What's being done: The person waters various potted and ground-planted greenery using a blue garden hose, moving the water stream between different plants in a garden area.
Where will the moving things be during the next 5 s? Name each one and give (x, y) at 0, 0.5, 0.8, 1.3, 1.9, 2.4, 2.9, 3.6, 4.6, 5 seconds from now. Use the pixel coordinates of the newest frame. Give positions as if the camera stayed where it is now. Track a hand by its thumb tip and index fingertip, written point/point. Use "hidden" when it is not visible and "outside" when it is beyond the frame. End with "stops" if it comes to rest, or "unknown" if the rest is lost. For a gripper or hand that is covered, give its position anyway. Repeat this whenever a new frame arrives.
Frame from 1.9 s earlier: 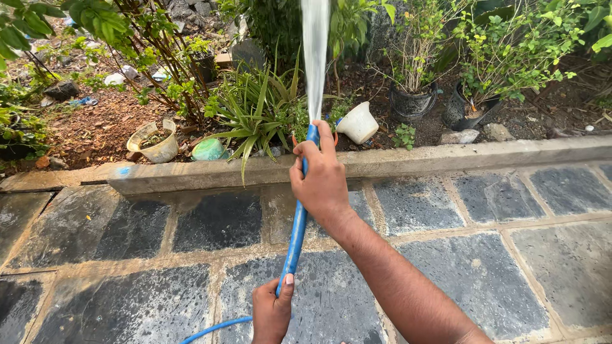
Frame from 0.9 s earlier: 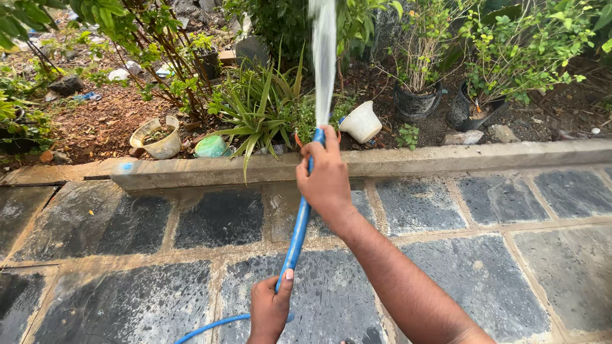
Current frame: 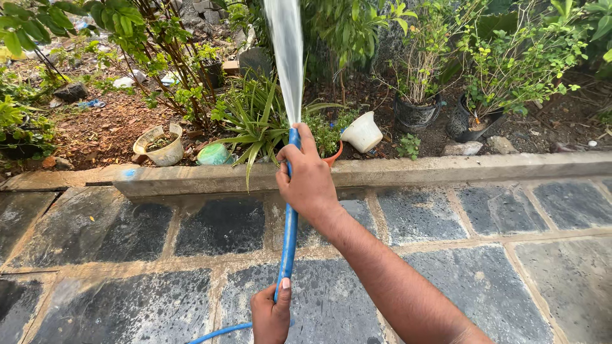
blue garden hose: (289, 241) (287, 240) (286, 243) (283, 242) (286, 244) (287, 248) (292, 256) (300, 255) (318, 259) (319, 262)
left hand: (288, 280)/(283, 306) (288, 276)/(284, 305) (288, 274)/(281, 303) (286, 272)/(282, 305) (289, 278)/(287, 309) (291, 282)/(288, 314) (294, 288)/(288, 316) (300, 288)/(294, 320) (312, 289)/(303, 323) (312, 293)/(304, 318)
right hand: (283, 167)/(284, 158) (281, 162)/(283, 155) (280, 156)/(281, 149) (273, 151)/(275, 144) (274, 157)/(275, 149) (278, 167)/(279, 160) (287, 173)/(287, 167) (301, 177)/(301, 169) (329, 184)/(330, 177) (329, 186)/(331, 179)

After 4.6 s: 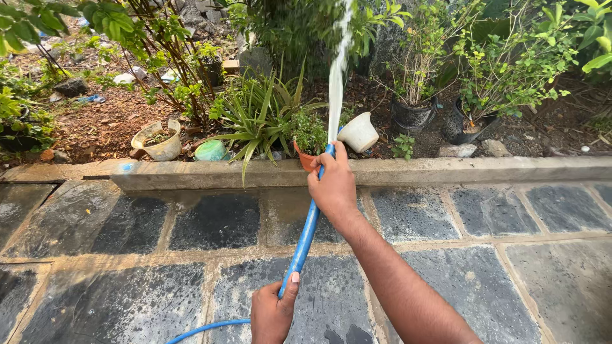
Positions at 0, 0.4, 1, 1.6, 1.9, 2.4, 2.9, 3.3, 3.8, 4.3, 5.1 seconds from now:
blue garden hose: (304, 244) (305, 247) (304, 250) (300, 247) (299, 247) (298, 251) (297, 252) (295, 256) (296, 260) (293, 259) (300, 262)
left hand: (298, 274)/(289, 306) (298, 278)/(290, 302) (296, 280)/(289, 303) (292, 281)/(287, 301) (291, 281)/(286, 301) (291, 283)/(285, 305) (290, 285)/(283, 307) (289, 288)/(280, 312) (290, 290)/(280, 313) (287, 291)/(283, 310) (291, 293)/(280, 319)
right hand: (315, 172)/(317, 165) (316, 173)/(318, 167) (318, 178)/(321, 170) (312, 174)/(314, 164) (309, 174)/(311, 164) (310, 178)/(312, 168) (309, 177)/(311, 168) (305, 186)/(306, 178) (307, 188)/(310, 181) (301, 182)/(302, 174) (313, 194)/(316, 186)

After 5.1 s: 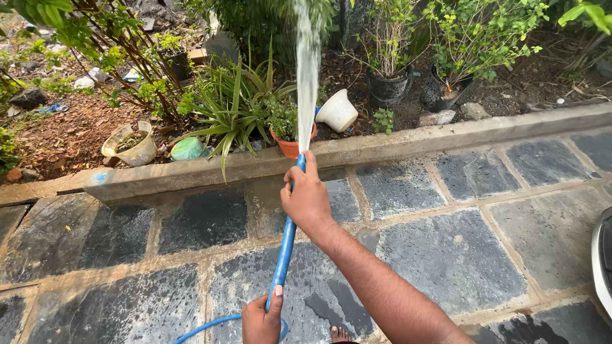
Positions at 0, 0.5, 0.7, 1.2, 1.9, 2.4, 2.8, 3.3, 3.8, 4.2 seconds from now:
blue garden hose: (284, 257) (272, 251) (261, 245) (263, 246) (259, 256) (230, 271) (231, 260) (258, 216) (277, 201) (285, 202)
left hand: (280, 287)/(273, 314) (270, 281)/(264, 308) (264, 278)/(259, 305) (265, 276)/(261, 304) (257, 286)/(254, 314) (235, 295)/(234, 326) (231, 285)/(232, 315) (264, 229)/(263, 260) (286, 212)/(286, 241) (294, 209)/(293, 239)
right hand: (287, 186)/(290, 178) (272, 175)/(273, 167) (256, 166)/(256, 155) (260, 166)/(260, 157) (259, 187)/(261, 178) (217, 207)/(220, 198) (222, 203)/(224, 198) (243, 151)/(243, 142) (252, 141)/(252, 134) (263, 151)/(263, 145)

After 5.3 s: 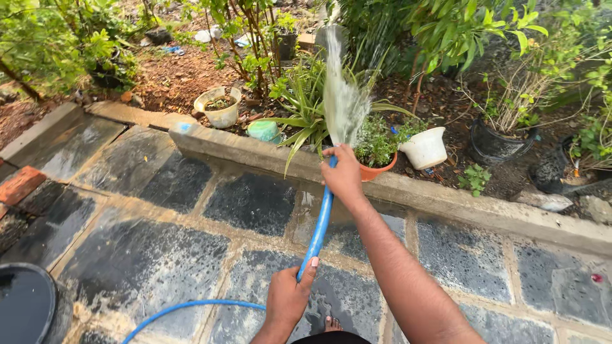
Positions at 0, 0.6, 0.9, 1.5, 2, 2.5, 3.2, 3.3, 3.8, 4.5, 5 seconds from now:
blue garden hose: (317, 241) (315, 244) (345, 235) (366, 231) (351, 232) (344, 230) (340, 241) (338, 242) (334, 255) (325, 250) (319, 246)
left hand: (317, 260)/(304, 288) (326, 286)/(316, 289) (343, 276)/(323, 277) (349, 265)/(322, 283) (336, 263)/(314, 289) (329, 266)/(306, 293) (324, 277)/(302, 306) (320, 275)/(300, 304) (307, 292)/(283, 314) (297, 284)/(279, 313) (297, 279)/(278, 312)
right hand: (325, 164)/(326, 154) (311, 146)/(307, 145) (341, 125)/(335, 127) (382, 109)/(380, 101) (367, 110)/(370, 101) (358, 113)/(356, 108) (349, 117)/(348, 112) (352, 127)/(352, 123) (366, 160)/(366, 156) (356, 159)/(355, 159) (346, 161)/(344, 161)

